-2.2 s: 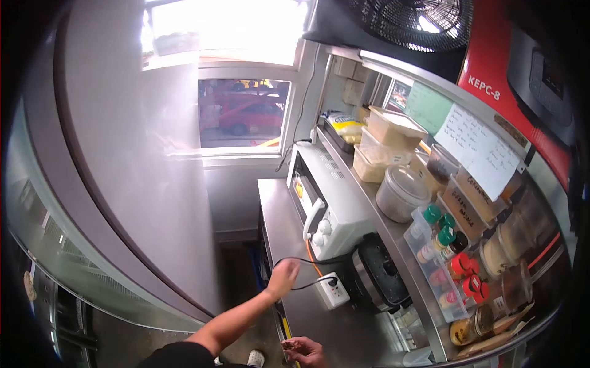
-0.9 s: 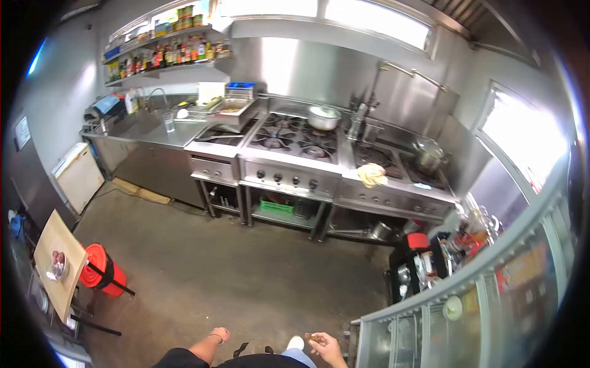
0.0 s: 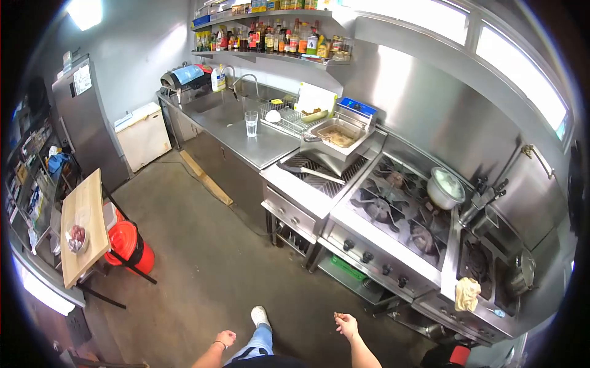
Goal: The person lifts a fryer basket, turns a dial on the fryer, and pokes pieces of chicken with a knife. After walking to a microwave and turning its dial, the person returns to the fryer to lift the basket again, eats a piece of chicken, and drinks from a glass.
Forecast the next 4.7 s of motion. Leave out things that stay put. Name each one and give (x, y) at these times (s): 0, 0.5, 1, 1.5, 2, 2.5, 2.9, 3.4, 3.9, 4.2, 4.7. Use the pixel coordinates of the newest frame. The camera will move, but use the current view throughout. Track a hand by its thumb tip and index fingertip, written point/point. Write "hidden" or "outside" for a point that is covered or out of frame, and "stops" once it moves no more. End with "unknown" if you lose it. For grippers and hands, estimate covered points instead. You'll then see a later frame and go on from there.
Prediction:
piece of fried chicken: (337, 316) (319, 223) (324, 198) stops
wire fryer basket: (338, 136) (338, 136) (338, 136) (334, 134) (335, 131) (334, 128) stops
left hand: (233, 333)/(235, 333) (208, 276)/(209, 279) (272, 164)/(275, 170) (318, 138)/(321, 143) (318, 139)/(321, 143) (318, 138)/(322, 143) (312, 117)/(313, 113) (307, 102)/(313, 105) stops
right hand: (336, 316)/(338, 315) (316, 222)/(319, 221) (320, 197)/(326, 195) stops

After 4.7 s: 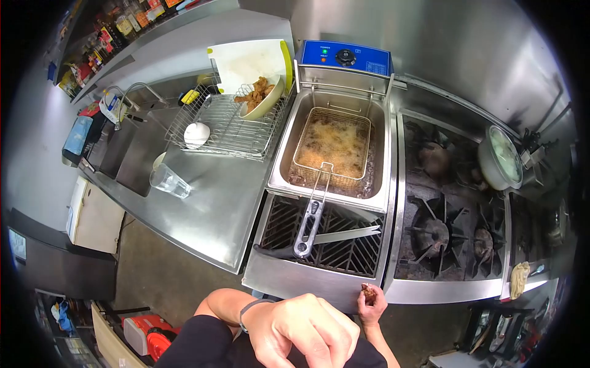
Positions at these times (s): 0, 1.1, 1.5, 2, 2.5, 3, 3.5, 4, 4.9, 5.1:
left hand: outside outside outside (331, 249)/(329, 244) (339, 249)/(335, 245) (340, 235)/(336, 231) (337, 254)/(331, 249) (334, 235)/(327, 233) (340, 244)/(335, 242) (337, 252)/(332, 249)

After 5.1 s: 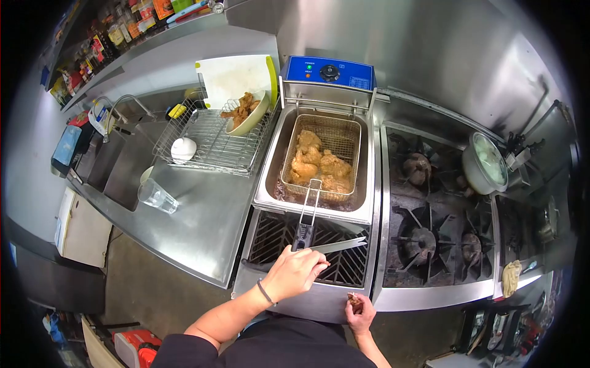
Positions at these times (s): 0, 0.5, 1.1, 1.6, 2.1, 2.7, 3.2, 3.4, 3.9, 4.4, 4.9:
piece of fried chicken: (355, 303) (355, 303) (368, 274) (420, 326) hidden hidden hidden hidden hidden hidden hidden
left hand: (324, 264)/(319, 262) (320, 276)/(317, 274) (291, 295)/(284, 292) (311, 307)/(308, 306) (357, 349)/(356, 347) outside outside outside outside outside/(494, 367) (513, 344)/(512, 343)
right hand: (349, 301)/(356, 294) (349, 301)/(355, 294) (362, 276)/(367, 263) (409, 337)/(424, 313) unknown

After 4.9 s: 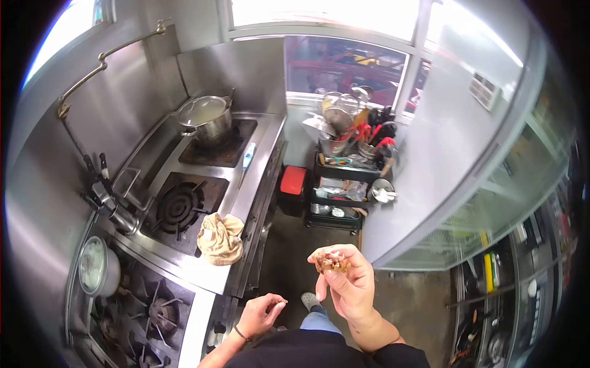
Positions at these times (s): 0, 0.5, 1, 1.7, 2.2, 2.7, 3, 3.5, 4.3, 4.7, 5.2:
piece of fried chicken: (332, 262) (308, 174) (312, 206) (329, 217) (344, 226) (319, 227) (297, 208) (320, 264) (342, 234) (317, 213) (297, 197)
left hand: (283, 302)/(281, 300) (290, 254)/(287, 253) (278, 264)/(275, 263) (270, 273)/(268, 273) (277, 269)/(275, 268) (278, 268)/(275, 267) (277, 269)/(274, 268) (277, 272)/(275, 271) (279, 269)/(277, 268) (278, 268)/(276, 268) (286, 265)/(293, 262)
right hand: (329, 267)/(322, 252) (313, 174)/(298, 171) (315, 209)/(297, 200) (368, 239)/(344, 243) (368, 245)/(344, 234) (316, 231)/(308, 206) (299, 218)/(294, 189) (344, 264)/(341, 253) (364, 245)/(359, 236) (372, 258)/(357, 261) (334, 254)/(325, 242)

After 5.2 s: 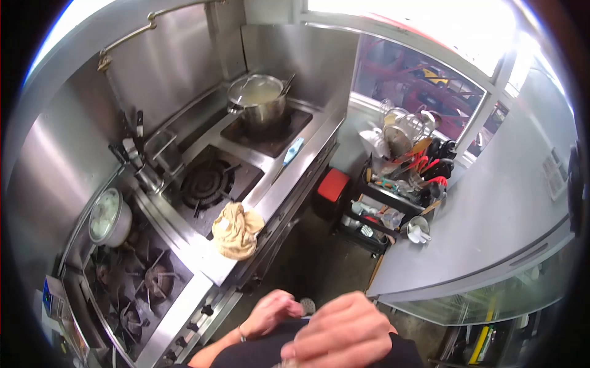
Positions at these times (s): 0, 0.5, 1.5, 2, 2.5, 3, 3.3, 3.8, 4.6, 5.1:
piece of fried chicken: (313, 262) (307, 230) hidden hidden hidden hidden hidden hidden hidden hidden
left hand: (286, 297)/(295, 294) (315, 296)/(326, 303) (272, 281)/(277, 284) (228, 326)/(232, 327) outside unknown
right hand: outside/(308, 360) (309, 241)/(315, 222) (325, 339)/(310, 342) outside unknown

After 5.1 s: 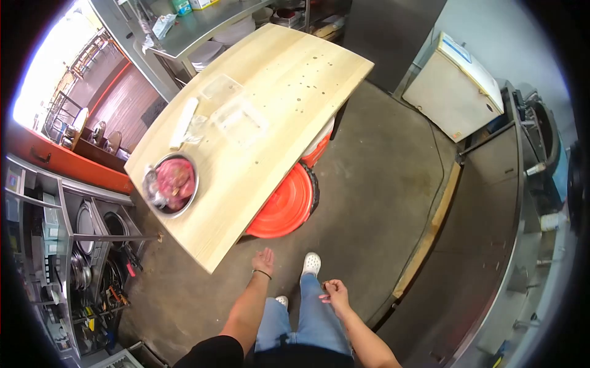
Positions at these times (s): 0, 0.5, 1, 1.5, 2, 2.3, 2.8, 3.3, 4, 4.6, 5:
round red bin lid: (279, 201) (283, 204) (288, 198) (290, 194) (290, 194) hidden hidden hidden hidden hidden hidden
left hand: (257, 248)/(262, 246) (255, 243)/(259, 239) (259, 222)/(263, 219) (273, 251)/(272, 254) (315, 234)/(316, 236) (391, 276)/(394, 268) outside outside unknown
right hand: (327, 281)/(327, 281) (321, 229)/(320, 230) (305, 214)/(296, 217) (344, 275)/(345, 274) (370, 351)/(371, 348) outside outside outside outside stops

